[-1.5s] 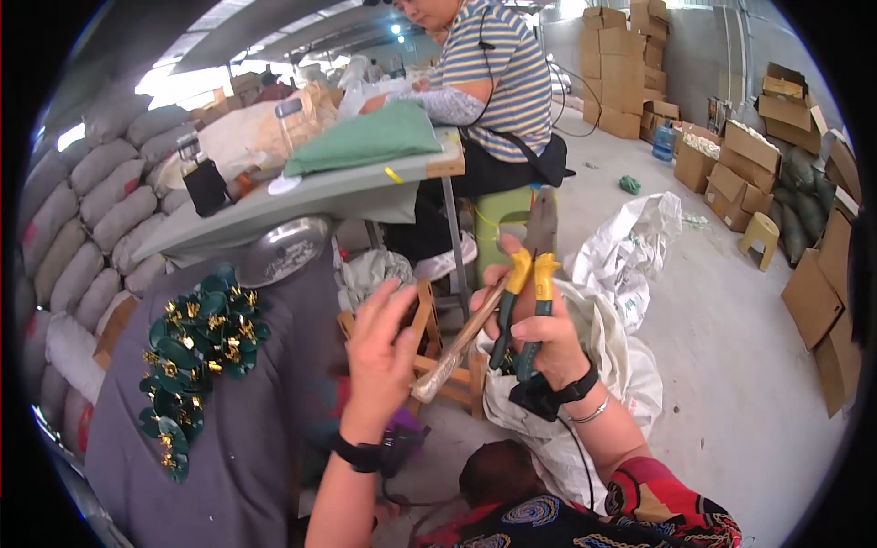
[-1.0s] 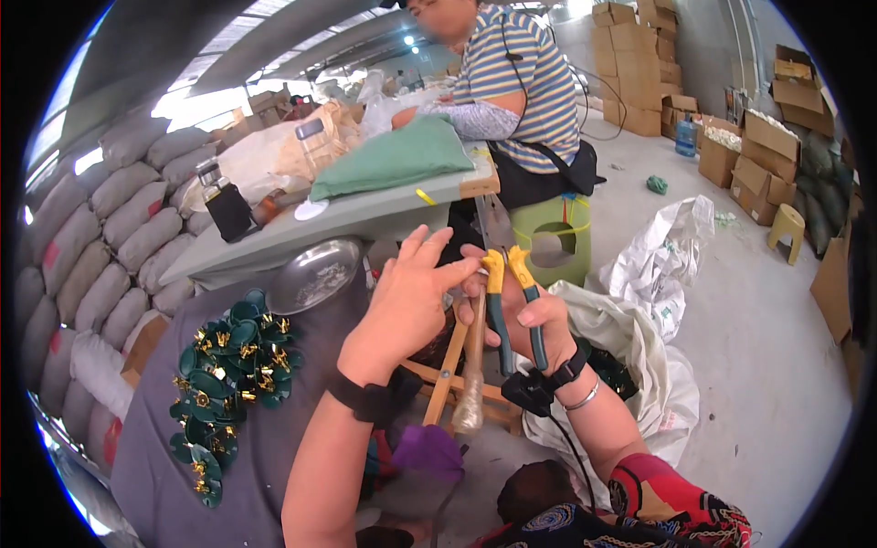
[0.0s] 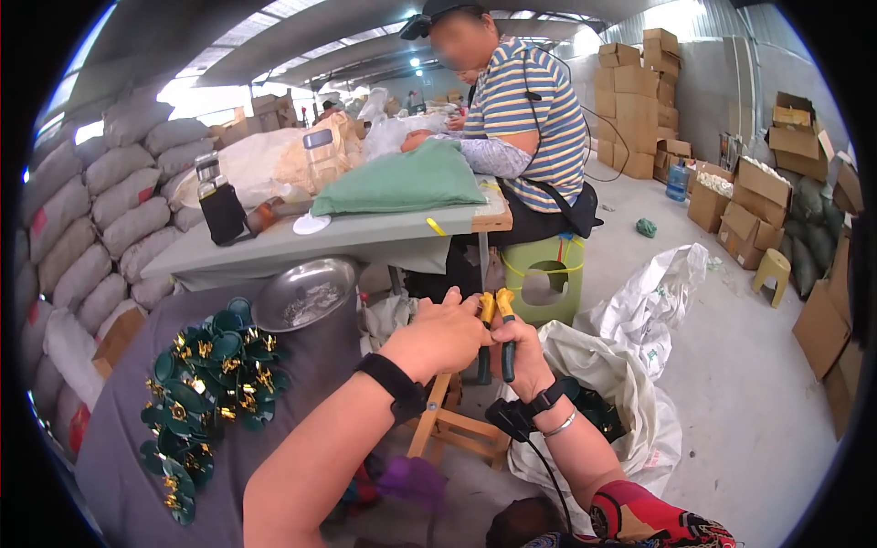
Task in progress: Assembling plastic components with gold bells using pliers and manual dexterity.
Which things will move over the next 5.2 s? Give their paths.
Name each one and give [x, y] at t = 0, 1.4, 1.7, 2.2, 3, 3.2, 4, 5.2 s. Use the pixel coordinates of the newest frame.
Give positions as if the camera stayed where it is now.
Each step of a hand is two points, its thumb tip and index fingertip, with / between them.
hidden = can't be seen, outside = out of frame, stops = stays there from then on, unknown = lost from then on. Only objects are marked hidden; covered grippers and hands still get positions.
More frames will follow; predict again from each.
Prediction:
pliers with yellow and green handles: [496, 301] [458, 400] [470, 394] [445, 413] [397, 418] [445, 321] [601, 334] [448, 415]
brown rod tool: hidden [415, 465] [426, 456] [409, 450] [414, 435] [407, 435] [559, 358] [423, 436]
green disc with gold piece: hidden [180, 502] [148, 479] [403, 462] [416, 462] [411, 461] hidden hidden
green disc with gold piece: hidden hidden hidden [214, 523] [214, 523] [214, 523] [214, 523] [398, 465]
left hand: [461, 349]/[482, 343] [173, 480]/[163, 473] [145, 478]/[140, 475] [406, 463]/[393, 449] [411, 458]/[399, 448] [409, 457]/[397, 447] [532, 401]/[508, 375] [403, 479]/[410, 460]
right hand: [496, 333]/[478, 301] [469, 456]/[431, 387] [477, 451]/[446, 380] [439, 454]/[418, 389] [423, 435]/[378, 390] [442, 380]/[407, 314] [586, 373]/[584, 313] [456, 437]/[433, 400]

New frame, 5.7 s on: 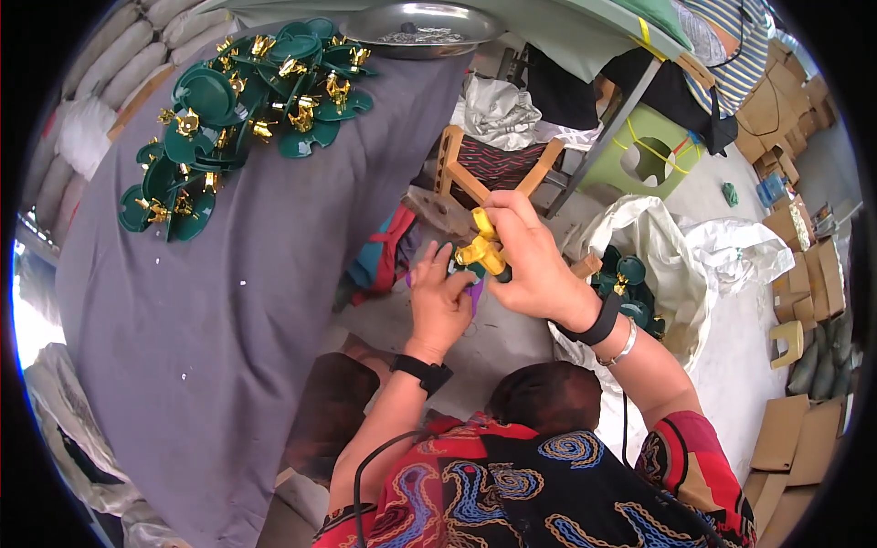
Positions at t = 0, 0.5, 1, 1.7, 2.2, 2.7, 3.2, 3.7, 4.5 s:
pliers with yellow and green handles: [480, 244] [717, 117] [459, 250] [763, 313] [671, 308] [576, 217] [202, 289] [204, 305] [201, 299]
brown rod tool: [509, 233] [485, 231] [583, 248] [720, 281] [621, 291] [465, 224] [258, 182] [246, 198] [232, 204]
green disc with gold piece: [469, 269] [470, 268] [542, 259] [630, 249] hidden hidden hidden hidden hidden
left hand: [461, 287]/[473, 265] [477, 257]/[467, 243] [463, 269]/[456, 249] [610, 242]/[606, 218] [421, 213]/[381, 174] [347, 243]/[399, 229] [452, 300]/[459, 295] [452, 306]/[458, 302] [410, 268]/[463, 268]
right hand: [489, 268]/[485, 220] [637, 181]/[659, 117] [469, 278]/[465, 226] [730, 321]/[756, 294] [639, 324]/[663, 279] [521, 274]/[532, 156] [239, 265]/[227, 254] [230, 315]/[199, 263] [448, 343]/[413, 313]

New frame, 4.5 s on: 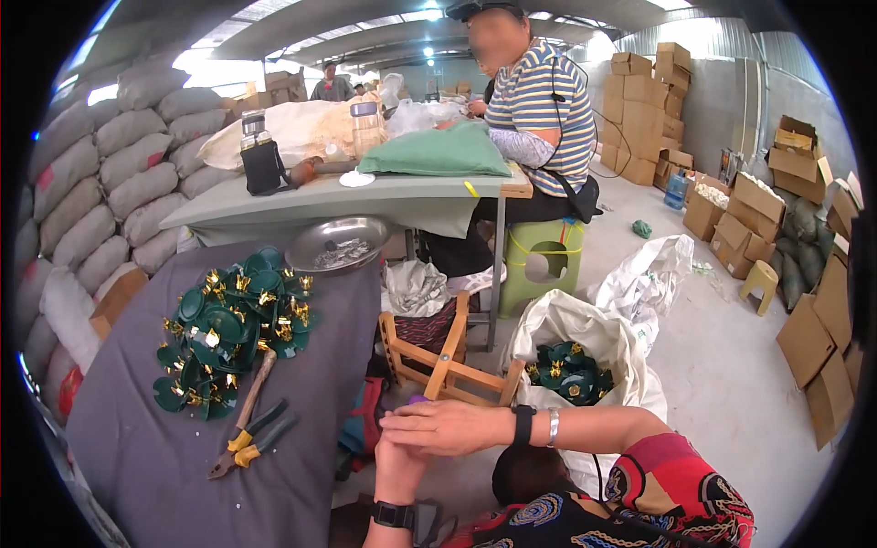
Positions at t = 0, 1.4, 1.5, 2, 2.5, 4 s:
white woven sack of green parts: [578, 373] [574, 377] [574, 384] [579, 383] [580, 380] [596, 378]
left hand: [380, 413]/[416, 402] [502, 331]/[493, 324] [516, 343]/[505, 332] [521, 339]/[510, 325] [525, 343]/[523, 345] [565, 343]/[549, 345]
right hand: [422, 451]/[389, 435] [572, 436]/[579, 404] [574, 445]/[579, 415] [582, 438]/[581, 435] [575, 443]/[570, 434] [602, 429]/[610, 411]

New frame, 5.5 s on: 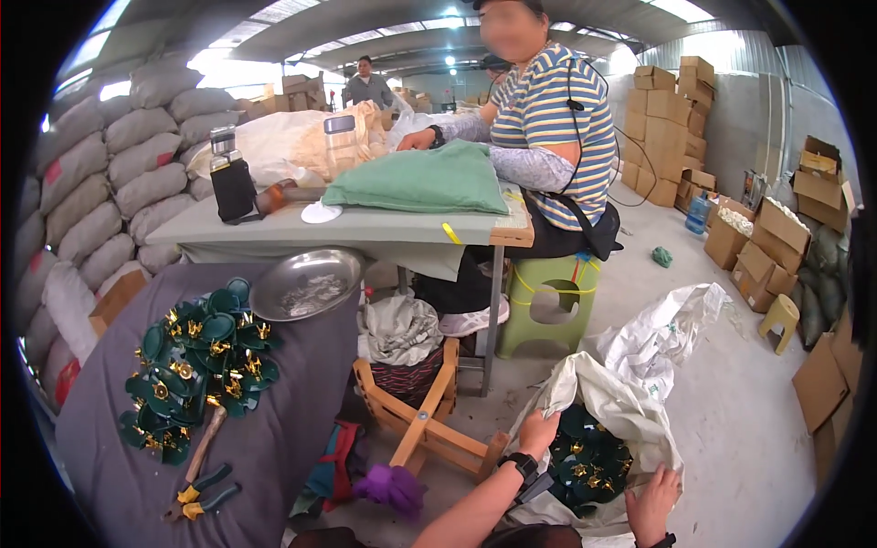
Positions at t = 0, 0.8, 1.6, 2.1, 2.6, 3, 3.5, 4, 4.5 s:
white woven sack of green parts: [596, 452] [597, 457] [589, 463] [602, 454] [660, 452] [644, 453] [635, 449] [680, 444] [668, 461]
left hand: [556, 413]/[545, 416] [557, 416]/[547, 414] [549, 420]/[542, 423] [551, 411]/[541, 409] [643, 349]/[649, 337] [603, 358]/[610, 360] [597, 376]/[608, 383] [654, 379]/[665, 388] [627, 393]/[644, 401]
right hand: [626, 496]/[659, 464] [621, 515]/[651, 493] [611, 498]/[620, 490] [643, 491]/[648, 474] [747, 465]/[746, 449] [718, 470]/[724, 452] [712, 481]/[718, 474] [655, 442]/[659, 433] [641, 426]/[652, 390]

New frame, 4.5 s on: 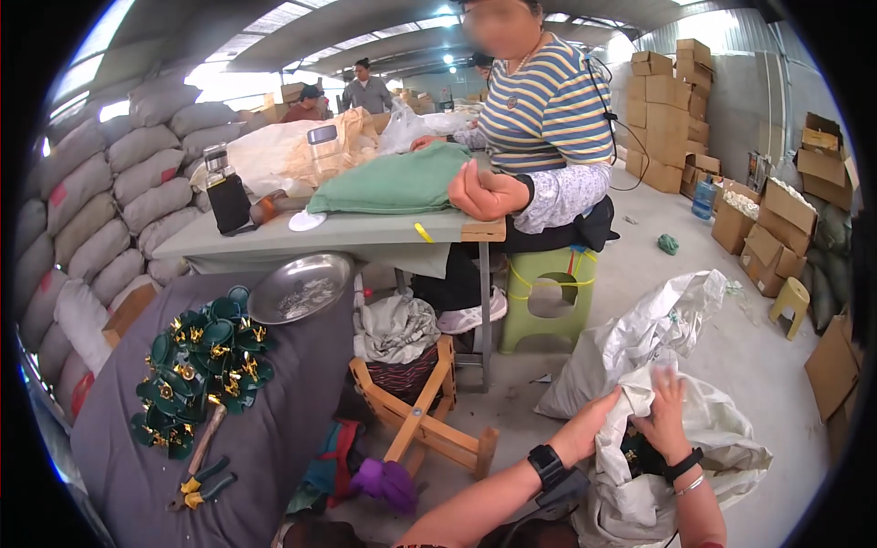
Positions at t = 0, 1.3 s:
white woven sack of green parts: [665, 459] [641, 475]
left hand: [617, 388]/[637, 396] [587, 403]/[595, 401]
right hand: [637, 421]/[647, 384] [590, 532]/[604, 512]

